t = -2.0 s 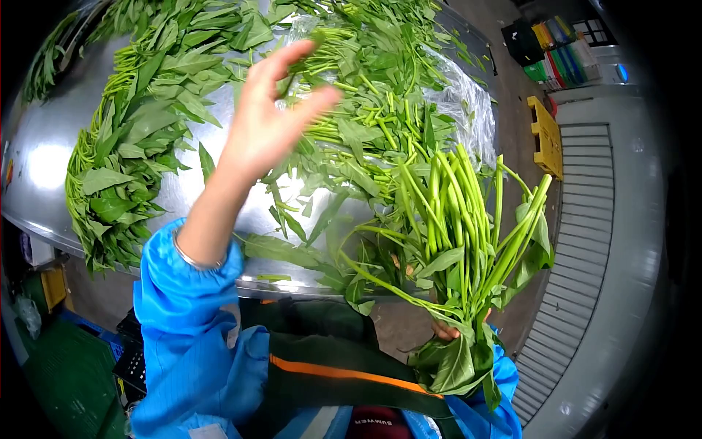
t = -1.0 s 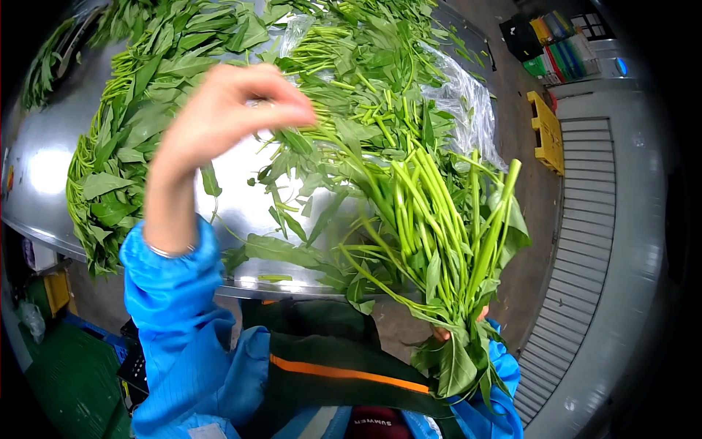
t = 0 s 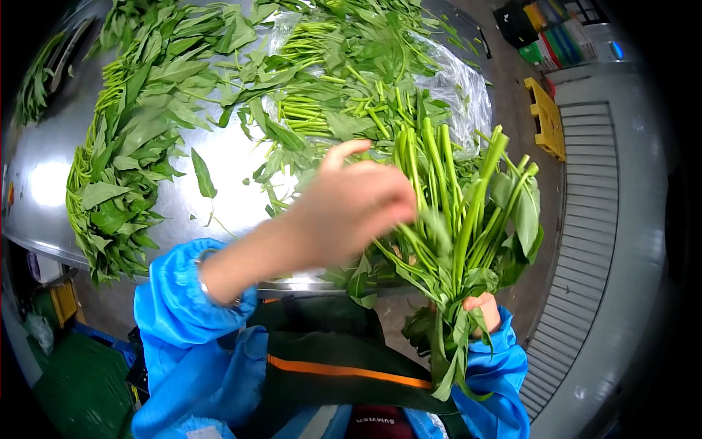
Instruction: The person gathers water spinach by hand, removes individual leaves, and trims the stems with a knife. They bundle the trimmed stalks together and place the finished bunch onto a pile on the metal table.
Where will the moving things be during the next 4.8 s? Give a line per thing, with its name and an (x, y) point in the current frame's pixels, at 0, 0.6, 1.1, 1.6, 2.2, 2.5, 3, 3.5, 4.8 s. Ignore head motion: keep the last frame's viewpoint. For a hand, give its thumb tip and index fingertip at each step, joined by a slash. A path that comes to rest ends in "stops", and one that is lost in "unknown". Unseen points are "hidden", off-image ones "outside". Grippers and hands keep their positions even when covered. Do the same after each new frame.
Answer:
bunch of water spinach: (455, 252) hidden hidden hidden (441, 261) (429, 258) (441, 233) (455, 222) (455, 222)
left hand: (410, 214)/(406, 198) (334, 104)/(334, 103) (400, 154)/(399, 129) (390, 136)/(384, 51) (430, 241)/(469, 181) (449, 195)/(462, 157) (410, 209)/(423, 175) (330, 152)/(358, 81) (384, 214)/(386, 194)

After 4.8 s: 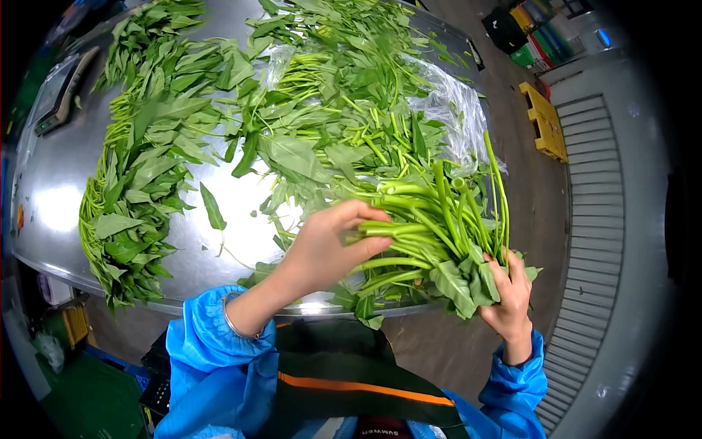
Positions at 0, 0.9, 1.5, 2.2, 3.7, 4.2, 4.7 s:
bunch of water spinach: (450, 241) (445, 281) (341, 246) (337, 226) (324, 214) (327, 221) (321, 221)
curved knife with wooden handle: hidden hidden (404, 272) (404, 272) (396, 267) (405, 250) (405, 250)
left hand: (378, 241)/(380, 223) (370, 313)/(411, 217) (329, 295)/(342, 294) (336, 279)/(342, 276) (326, 294)/(347, 270) (333, 275)/(346, 267) (340, 283)/(345, 271)
right hand: (489, 292)/(487, 256) (464, 310)/(451, 304) (376, 292)/(386, 285) (348, 291)/(350, 288) (396, 280)/(403, 269) (353, 265)/(351, 263) (356, 262)/(356, 262)

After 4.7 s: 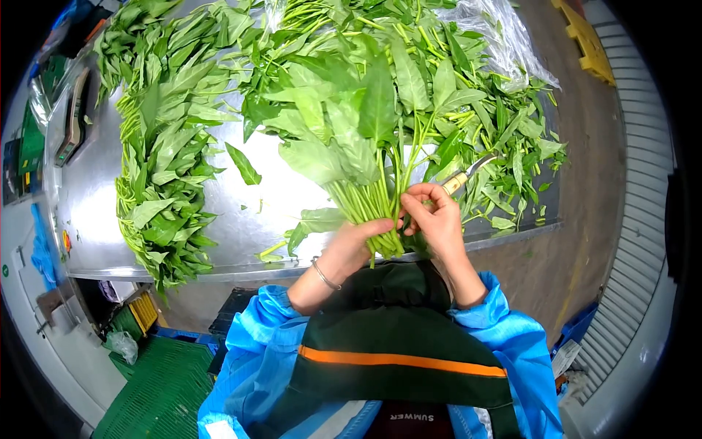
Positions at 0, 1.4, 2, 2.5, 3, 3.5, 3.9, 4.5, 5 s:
bunch of water spinach: (360, 154) (401, 151) (396, 159) (396, 163) (391, 157) (397, 159) (395, 157) stops
left hand: (391, 223)/(397, 208) (403, 214)/(399, 202) (390, 232)/(403, 211) (386, 250)/(405, 202) (393, 211)/(405, 203) (410, 235)/(406, 203) (405, 241)/(411, 216) (394, 243)/(405, 221) (393, 225)/(407, 217)
right hand: (408, 196)/(408, 196) (424, 211)/(411, 204) (424, 213)/(419, 202) (437, 233)/(445, 213) (390, 276)/(385, 270) (427, 226)/(421, 211) (436, 211)/(452, 184) (418, 193)/(420, 185) (434, 198)/(435, 192)

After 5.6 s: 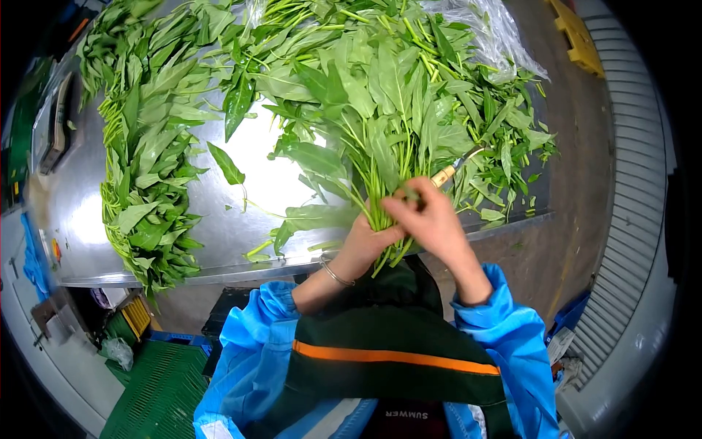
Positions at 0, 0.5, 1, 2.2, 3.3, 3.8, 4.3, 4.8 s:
bunch of water spinach: (378, 148) (372, 150) (375, 148) (379, 150) (446, 168) (440, 176) (438, 180) (445, 176)
left hand: (408, 229)/(401, 202) (374, 203)/(391, 200) (381, 204)/(390, 199) (407, 245)/(400, 207) (415, 257)/(415, 214) (415, 278)/(429, 263) (379, 222)/(368, 171) (388, 300)/(391, 292)
right hand: (397, 203)/(400, 198) (392, 216)/(397, 206) (394, 224)/(393, 211) (435, 186)/(437, 183) (428, 209)/(409, 203) (429, 211)/(416, 207) (432, 213)/(417, 206) (446, 210)/(433, 203)

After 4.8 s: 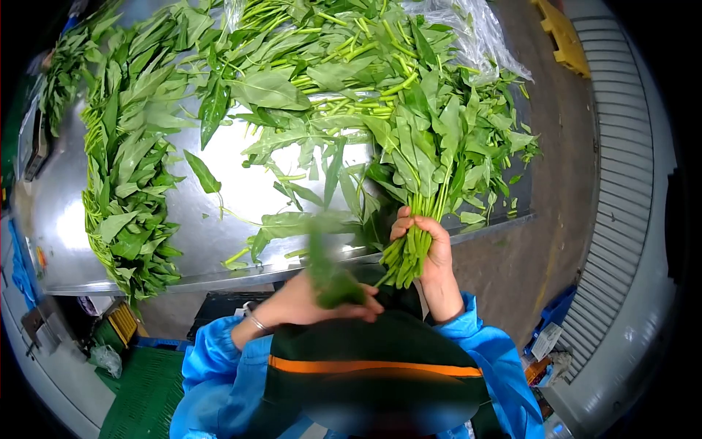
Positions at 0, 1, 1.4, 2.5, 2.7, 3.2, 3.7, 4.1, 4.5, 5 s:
bunch of water spinach: (422, 181) (337, 199) (523, 165) (76, 143) stops
left hand: (361, 311)/(364, 303) (229, 162)/(274, 137) (101, 165)/(111, 127) (54, 165)/(64, 167) (52, 168)/(46, 181) (323, 196)/(314, 151) (439, 106)/(428, 82) (331, 104)/(317, 64) (374, 207)/(374, 172) (385, 149)/(389, 114)
right hand: (421, 217)/(408, 210) (418, 224)/(421, 180) (592, 189)/(581, 138) (282, 60)/(270, 48) (288, 93)/(275, 80) (443, 145)/(452, 123) (520, 125)/(512, 120) (472, 117)/(466, 108) (351, 48)/(318, 33) (417, 36)/(400, 18)

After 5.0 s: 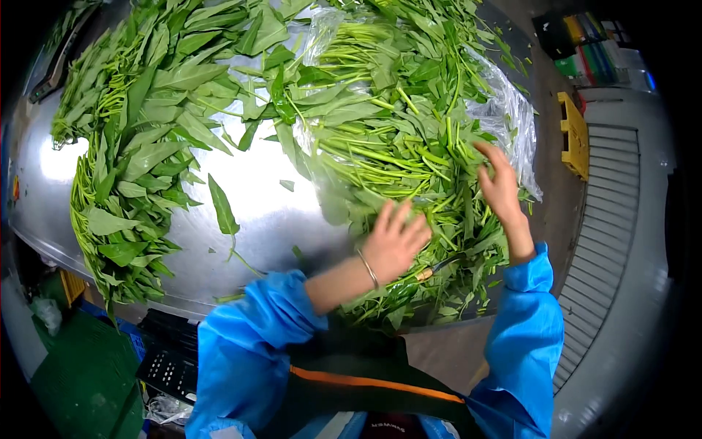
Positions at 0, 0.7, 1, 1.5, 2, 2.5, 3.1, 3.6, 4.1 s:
bunch of water spinach: (400, 165) (390, 150) (426, 147) (437, 203) (446, 190) (499, 204) (508, 265) (450, 300) (434, 310)
left hand: (410, 255)/(427, 229) (319, 206)/(323, 173) (324, 215)/(316, 176) (449, 229)/(418, 158) (465, 206)/(455, 178) (385, 142)/(388, 117) (494, 170)/(499, 140) (435, 337)/(470, 283) (421, 324)/(428, 275)
right hand: (481, 166)/(477, 143) (372, 178)/(359, 121) (438, 176)/(449, 108) (471, 269)/(497, 196) (438, 216)/(495, 161) (506, 216)/(542, 194) (573, 297)/(572, 280) (474, 351)/(503, 291) (481, 362)/(493, 317)

